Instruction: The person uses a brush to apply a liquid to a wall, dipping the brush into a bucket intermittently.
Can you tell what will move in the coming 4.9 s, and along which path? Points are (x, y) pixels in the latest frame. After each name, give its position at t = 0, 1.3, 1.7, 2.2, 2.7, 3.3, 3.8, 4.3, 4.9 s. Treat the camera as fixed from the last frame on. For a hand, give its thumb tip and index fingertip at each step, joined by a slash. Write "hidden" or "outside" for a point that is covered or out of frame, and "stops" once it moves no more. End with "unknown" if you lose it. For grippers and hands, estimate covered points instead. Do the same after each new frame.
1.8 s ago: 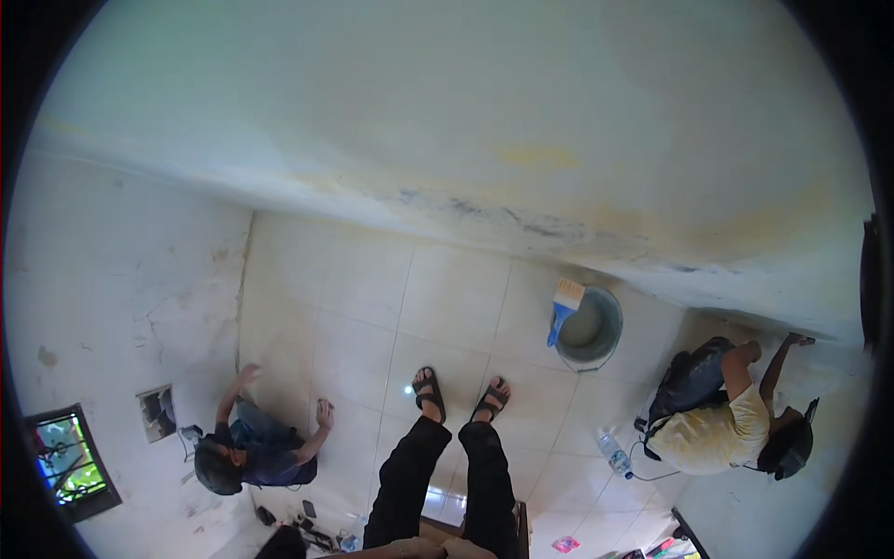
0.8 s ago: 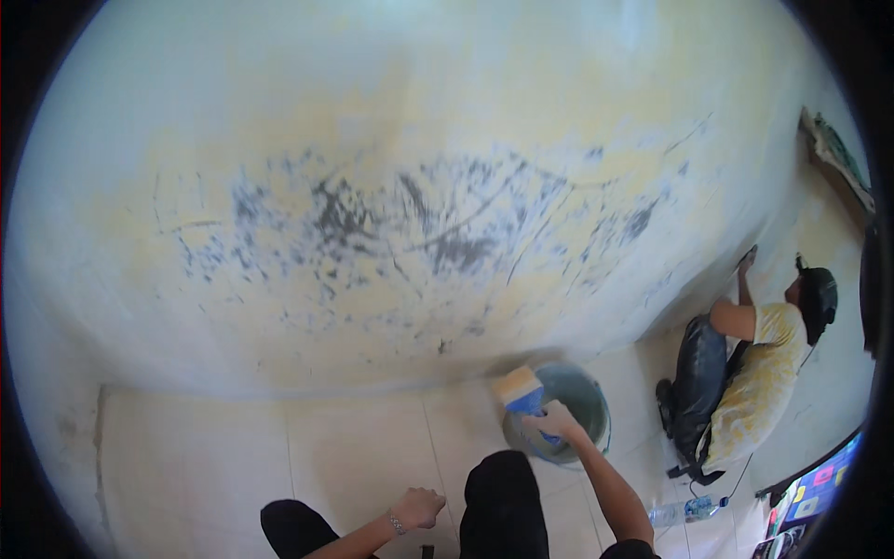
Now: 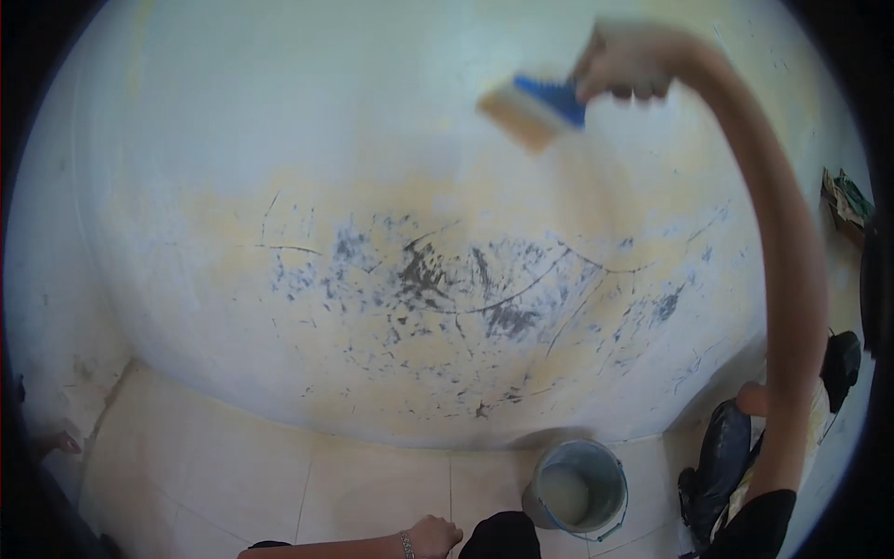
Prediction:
wide paint brush with blue handle: (550, 99) (621, 11) (487, 206) (505, 25) (468, 122) (410, 207) (407, 139) (405, 151) (402, 165)
left hand: (444, 548)/(446, 541) (422, 557)/(427, 549) outside/(429, 554) (428, 555)/(436, 546) (422, 555)/(431, 545) (425, 551)/(433, 542) (443, 519)/(450, 510) (434, 503)/(439, 496) (412, 538)/(422, 529)
right hand: (590, 96)/(590, 90) (642, 9)/(636, 10) (477, 217)/(502, 204) (493, 23)/(505, 23) (410, 110)/(425, 101) (372, 278)/(374, 280) (329, 200)/(359, 173) unknown

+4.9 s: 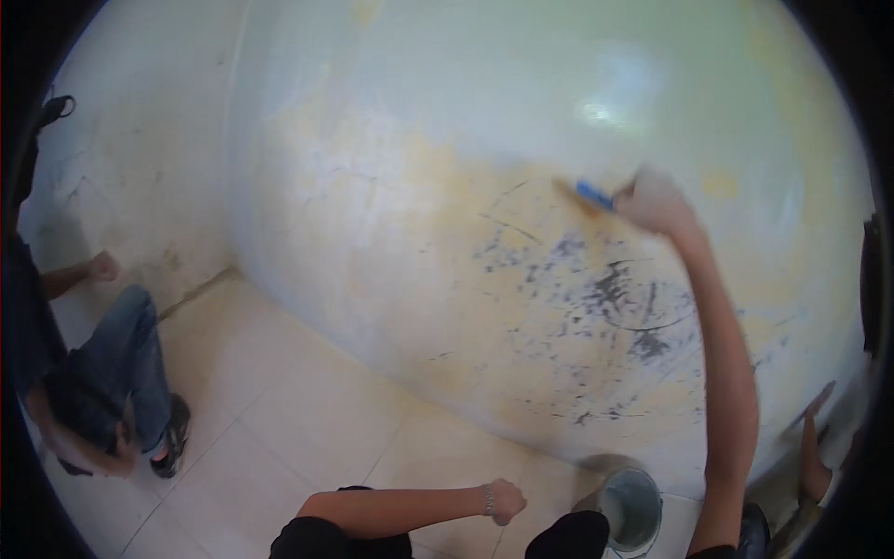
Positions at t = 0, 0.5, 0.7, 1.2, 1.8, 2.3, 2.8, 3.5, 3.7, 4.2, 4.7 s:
wide paint brush with blue handle: (594, 194) (661, 176) (625, 307) (741, 117) (678, 326) (740, 264) (743, 157) (529, 391) (511, 368) (555, 125) (513, 181)
left hand: (495, 513)/(504, 507) (495, 517)/(501, 510) (494, 520)/(500, 512) (492, 519)/(499, 513) (493, 520)/(497, 513) (494, 516)/(496, 508) (496, 517)/(498, 504) (546, 400)/(556, 413) (521, 387)/(523, 396) (551, 138)/(543, 111) (498, 211)/(503, 180)
right hand: (612, 201)/(622, 204) (673, 209)/(679, 198) (641, 324)/(645, 309) (764, 140)/(766, 140) (697, 346)/(697, 341) (738, 302)/(743, 285) (760, 181)/(759, 189) (535, 431)/(547, 414) (514, 429)/(531, 401) (480, 457)/(481, 425) (487, 461)/(486, 429)

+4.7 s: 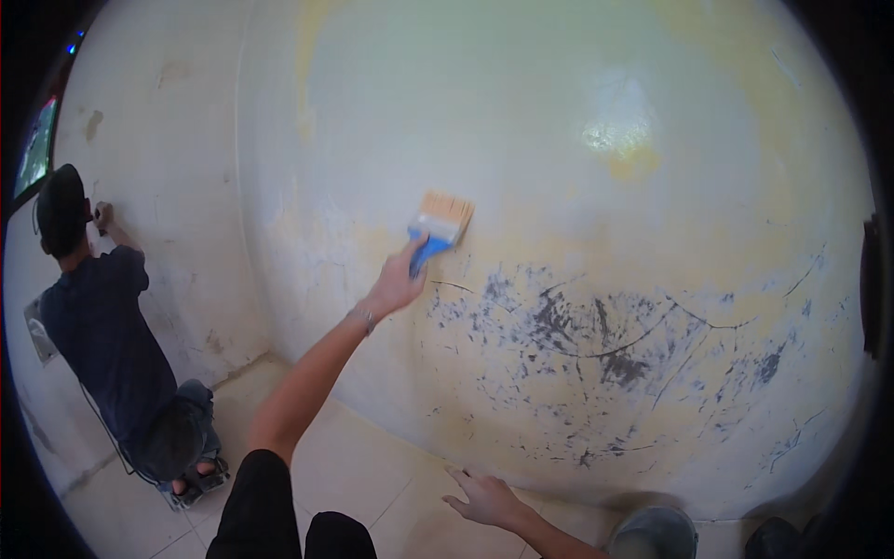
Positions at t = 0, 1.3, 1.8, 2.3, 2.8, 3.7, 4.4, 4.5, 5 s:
wide paint brush with blue handle: (433, 239) (396, 147) (363, 211) (361, 152) (351, 119) (480, 419) (576, 476) (638, 436) (783, 239)
left hand: (426, 269)/(425, 240) (389, 173)/(388, 141) (343, 228)/(362, 220) (348, 159)/(356, 165) (356, 137)/(360, 138) (472, 445)/(467, 436) outside/(502, 542) outside/(520, 542) (484, 553)/(497, 534)
right hand: (448, 499)/(452, 470) (440, 500)/(446, 471) (447, 503)/(453, 471) (439, 503)/(440, 473) (440, 501)/(440, 468) (474, 434)/(454, 447) (580, 489)/(583, 479) (644, 450)/(648, 438) (791, 268)/(797, 259)

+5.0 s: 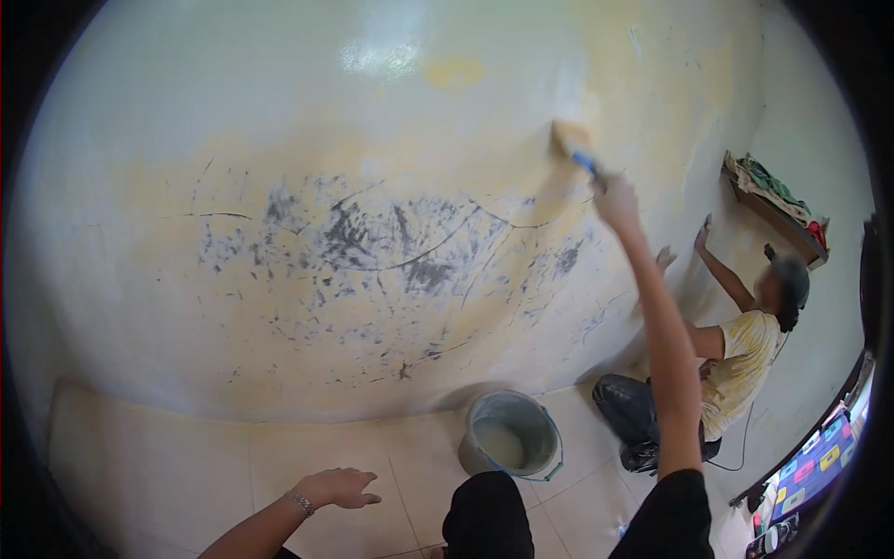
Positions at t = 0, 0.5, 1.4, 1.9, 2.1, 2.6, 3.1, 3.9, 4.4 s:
wide paint brush with blue handle: (584, 159) (643, 91) (622, 57) (560, 244) (504, 376) (456, 441) (452, 473) (518, 395) (501, 404)
left hand: (380, 501)/(371, 477) (373, 496)/(360, 473) (372, 492)/(356, 471) (381, 499)/(367, 474) (370, 500)/(357, 476) (414, 511)/(403, 493) (387, 509)/(383, 505) (488, 545)/(498, 542) outside
right hand: (592, 182)/(597, 176) (652, 108)/(651, 95) (638, 73)/(632, 61) (571, 264)/(568, 244) (519, 389)/(515, 372) (480, 435)/(472, 427) (478, 469)/(477, 468) (519, 366)/(527, 370) (499, 402)/(506, 397)

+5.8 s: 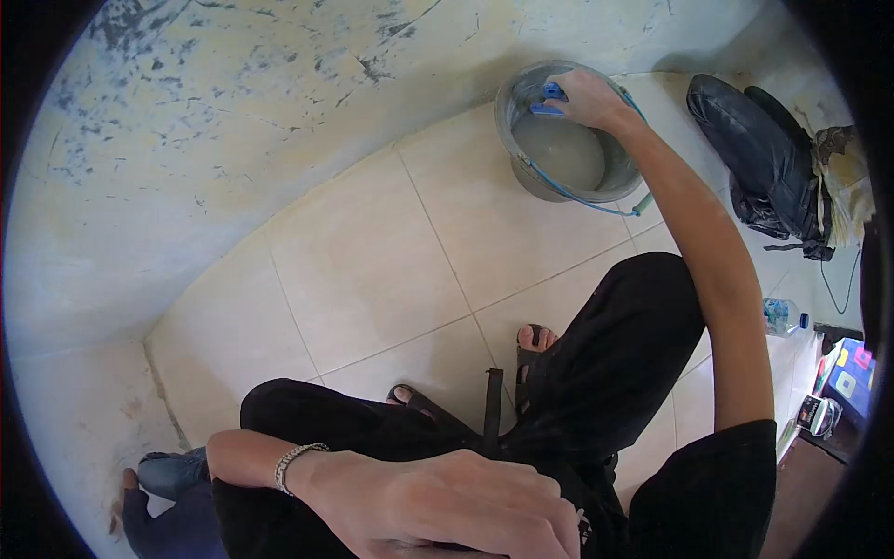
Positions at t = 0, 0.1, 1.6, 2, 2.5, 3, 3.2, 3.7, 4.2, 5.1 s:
wide paint brush with blue handle: (548, 106) (547, 105) (552, 105) (552, 93) (553, 93) (559, 84) (568, 92) (565, 76) (584, 106) outside
left hand: outside outside (477, 419)/(508, 377) (480, 418)/(504, 373) (477, 415)/(498, 368) (480, 416)/(495, 365) (475, 419)/(487, 369) (479, 405)/(484, 366) (489, 408)/(488, 356) (456, 406)/(462, 345)
right hand: (553, 104)/(555, 92) (552, 102)/(556, 90) (549, 98)/(557, 90) (558, 93)/(562, 88) (560, 92)/(570, 92) (566, 98)/(570, 87) (568, 82)/(581, 89) (595, 59)/(595, 73) (580, 89)/(592, 92) unknown

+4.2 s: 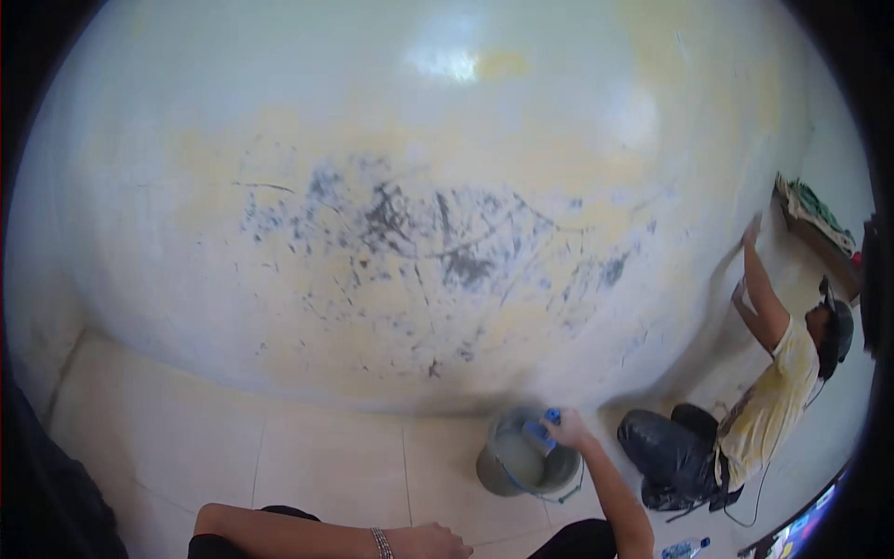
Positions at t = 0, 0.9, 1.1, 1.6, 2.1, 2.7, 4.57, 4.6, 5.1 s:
wide paint brush with blue handle: (542, 433) (526, 325) (502, 144) (572, 53) (450, 73) (614, 133) outside outside (555, 8)
left hand: outside/(454, 554) outside/(442, 542) outside/(429, 530) (425, 556)/(430, 527) (428, 556)/(434, 526) (422, 551)/(428, 520) (421, 538)/(430, 509) stops
right hand: (544, 423)/(550, 425) (537, 307)/(554, 304) (530, 115)/(537, 122) (596, 46)/(600, 49) (464, 115)/(453, 81) (633, 130)/(625, 141) outside outside (549, 4)/(558, 9)

